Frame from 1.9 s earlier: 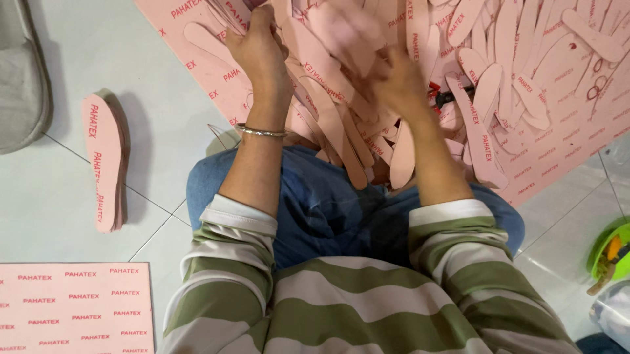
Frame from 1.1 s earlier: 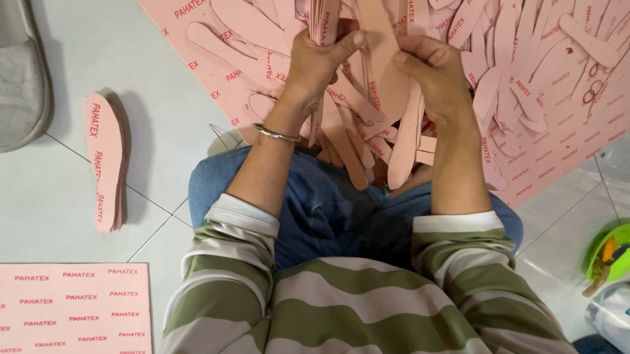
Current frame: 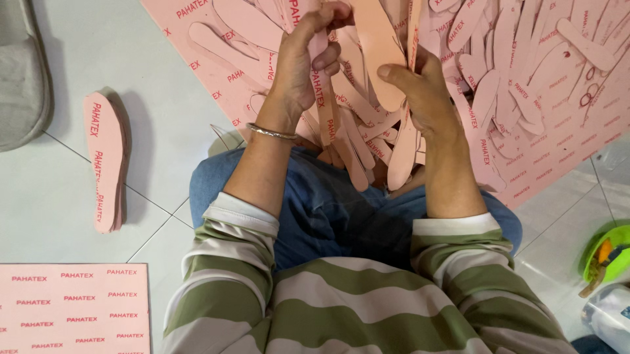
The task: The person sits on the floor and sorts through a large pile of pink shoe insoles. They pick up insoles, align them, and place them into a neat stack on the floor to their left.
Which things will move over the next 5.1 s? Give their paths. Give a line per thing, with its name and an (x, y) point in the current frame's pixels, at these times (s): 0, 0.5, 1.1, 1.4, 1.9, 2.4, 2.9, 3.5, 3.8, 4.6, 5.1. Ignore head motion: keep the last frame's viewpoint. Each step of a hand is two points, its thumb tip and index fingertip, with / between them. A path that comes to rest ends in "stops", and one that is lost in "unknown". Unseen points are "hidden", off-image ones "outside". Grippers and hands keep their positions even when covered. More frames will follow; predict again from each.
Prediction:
bundle of pink insoles: (309, 29) (301, 23) (298, 21) (263, 14) (98, 26) (120, 30) (129, 23) (83, 21) (100, 20) (172, 13) hidden
pink insole with tan back: (414, 39) (399, 36) (396, 33) (366, 46) hidden hidden hidden hidden hidden hidden hidden
pink insole with tan back: (379, 44) (369, 48) (361, 43) hidden hidden hidden hidden hidden hidden hidden hidden
handful of loose pink insoles: hidden hidden hidden hidden hidden hidden (369, 88) (456, 63) (397, 70) (385, 79) hidden
left hand: (327, 18)/(342, 18) (344, 18)/(342, 18) (340, 17)/(334, 14) (293, 3)/(292, 13) outside/(168, 30) (160, 5)/(168, 25) outside/(179, 19) outside outside/(163, 18) outside/(189, 4) (276, 1)/(269, 18)
right hand: (384, 72)/(381, 49) (375, 73)/(375, 55) (387, 61)/(402, 15) (379, 83)/(391, 58) (323, 131)/(318, 81) (366, 71)/(392, 22) (340, 110)/(325, 66) (442, 66)/(461, 28) (402, 74)/(421, 52) (379, 107)/(392, 85) (454, 96)/(461, 88)

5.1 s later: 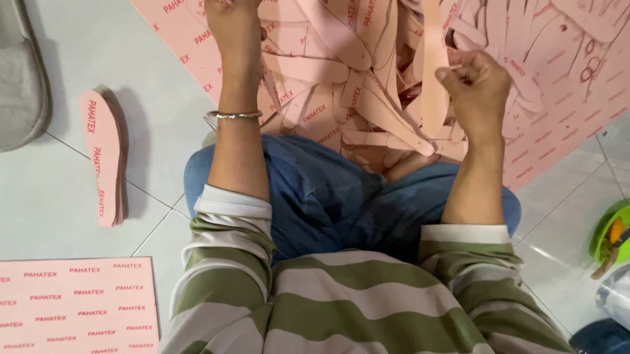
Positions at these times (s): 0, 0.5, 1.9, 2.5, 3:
bundle of pink insoles: hidden hidden hidden outside (300, 14)
narrow pink insole: (434, 64) (419, 48) (419, 48) hidden hidden
small bunch of pink insoles: hidden (318, 107) (302, 104) (345, 46) (418, 26)
left hand: outside/(249, 4) outside/(260, 15) outside/(265, 10) outside outside/(324, 12)
right hand: (440, 72)/(447, 63) (342, 101)/(351, 51) (302, 131)/(307, 114) (370, 83)/(374, 64) (434, 48)/(443, 26)

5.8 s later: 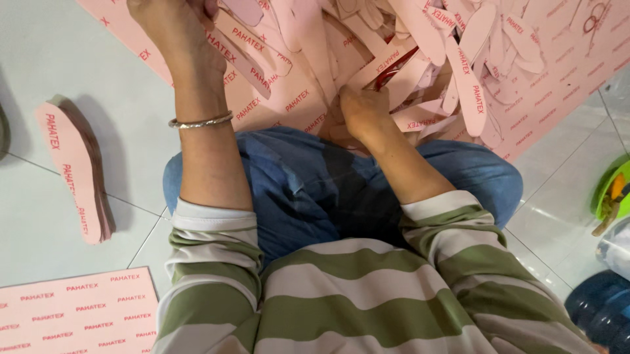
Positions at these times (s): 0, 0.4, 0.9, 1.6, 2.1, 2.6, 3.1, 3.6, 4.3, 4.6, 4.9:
bundle of pink insoles: hidden (226, 41) (225, 40) outside outside outside outside outside outside stops
pink insole: (379, 65) (384, 62) (394, 29) (378, 7) (378, 7) (378, 7) (378, 7) (324, 8) (333, 38) (333, 38) (331, 46)
pink insole: hidden hidden hidden (469, 45) (349, 47) (349, 47) (340, 50) (379, 6) (355, 10) stops
right hand: (352, 106)/(347, 101) (358, 116)/(353, 113) (430, 32)/(447, 11) (487, 22)/(484, 18) (523, 298)/(496, 283) (486, 333)/(474, 315) (357, 58)/(339, 36) (391, 15)/(386, 1) (367, 24)/(362, 16) (365, 23)/(361, 15) (369, 18)/(367, 10)

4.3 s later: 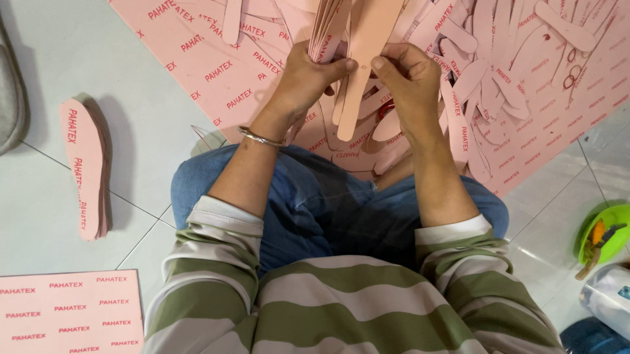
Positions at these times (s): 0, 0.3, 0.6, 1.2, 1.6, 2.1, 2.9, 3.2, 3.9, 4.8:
bundle of pink insoles: (326, 34) (324, 35) (323, 34) (326, 35) (325, 37) (314, 34) (314, 48) (328, 66) (312, 32) (331, 55)
pink insole: (368, 47) (367, 47) (367, 46) (360, 44) (360, 70) (353, 57) (342, 66) (346, 66) hidden hidden
left hand: (353, 64)/(349, 58) (352, 62)/(351, 54) (348, 59)/(345, 51) (350, 63)/(343, 54) (346, 61)/(345, 58) (342, 43)/(352, 42) (321, 30)/(354, 30) (348, 57)/(362, 48) (345, 46)/(348, 26) (344, 42)/outside
right hand: (377, 59)/(374, 52) (375, 58)/(373, 52) (379, 55)/(377, 48) (370, 72)/(389, 24) (368, 69)/(377, 53) (349, 83)/(363, 76) (352, 91)/(337, 98) (360, 95)/(343, 99) (341, 103)/(348, 48) (343, 110)/(343, 105)

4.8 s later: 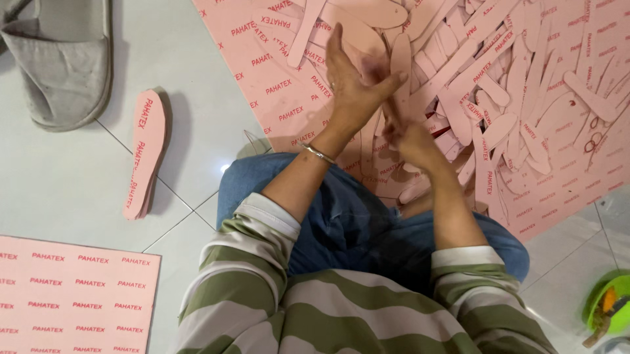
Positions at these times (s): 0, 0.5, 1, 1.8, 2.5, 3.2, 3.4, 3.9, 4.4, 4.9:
bundle of pink insoles: (384, 88) (299, 44) (253, 32) outside outside (388, 70) (403, 89) (397, 93) (391, 88) (417, 144)
pink insole: hidden hidden (350, 18) outside outside (492, 100) (435, 111) hidden hidden hidden
left hand: (405, 79)/(338, 30) (282, 8)/(278, 9) outside outside/(484, 344) outside (408, 64)/(430, 82) (419, 81)/(428, 98) (399, 71)/(346, 46) (412, 83)/(410, 85) (444, 152)/(444, 155)
right hand: (387, 138)/(386, 133) (354, 97)/(333, 59) (327, 62)/(323, 52) outside/(525, 353) outside (481, 128)/(477, 115) (437, 114)/(443, 97) (403, 119)/(411, 89) (394, 130)/(408, 105) (462, 117)/(453, 74)

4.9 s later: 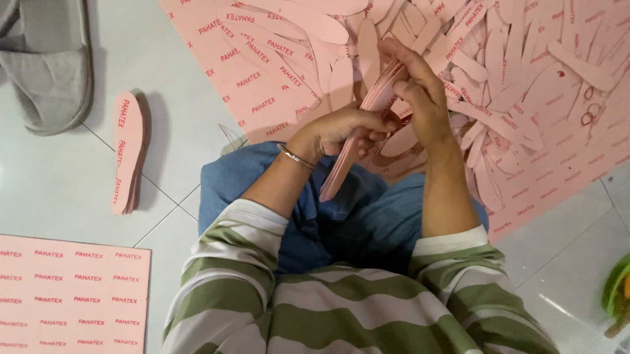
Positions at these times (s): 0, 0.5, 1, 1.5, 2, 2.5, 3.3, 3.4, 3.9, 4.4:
bundle of pink insoles: (366, 118) (321, 73) (317, 79) (586, 137) (619, 158) (609, 152) (566, 61) (565, 54) (575, 61) (355, 45)
left hand: (393, 123)/(397, 127) (343, 52)/(341, 65) (318, 43)/(310, 48) (377, 166)/(400, 156) (402, 117)/(410, 107) (393, 168)/(413, 143) (470, 143)/(469, 135) (474, 145)/(474, 135) (452, 83)/(456, 63) (415, 72)/(402, 59)
right hand: (403, 85)/(390, 44) (342, 129)/(349, 76) (346, 118)/(345, 102) outside outside outside (543, 57)/(535, 45) (541, 60)/(528, 53) (535, 75)/(527, 66) (365, 107)/(372, 88)

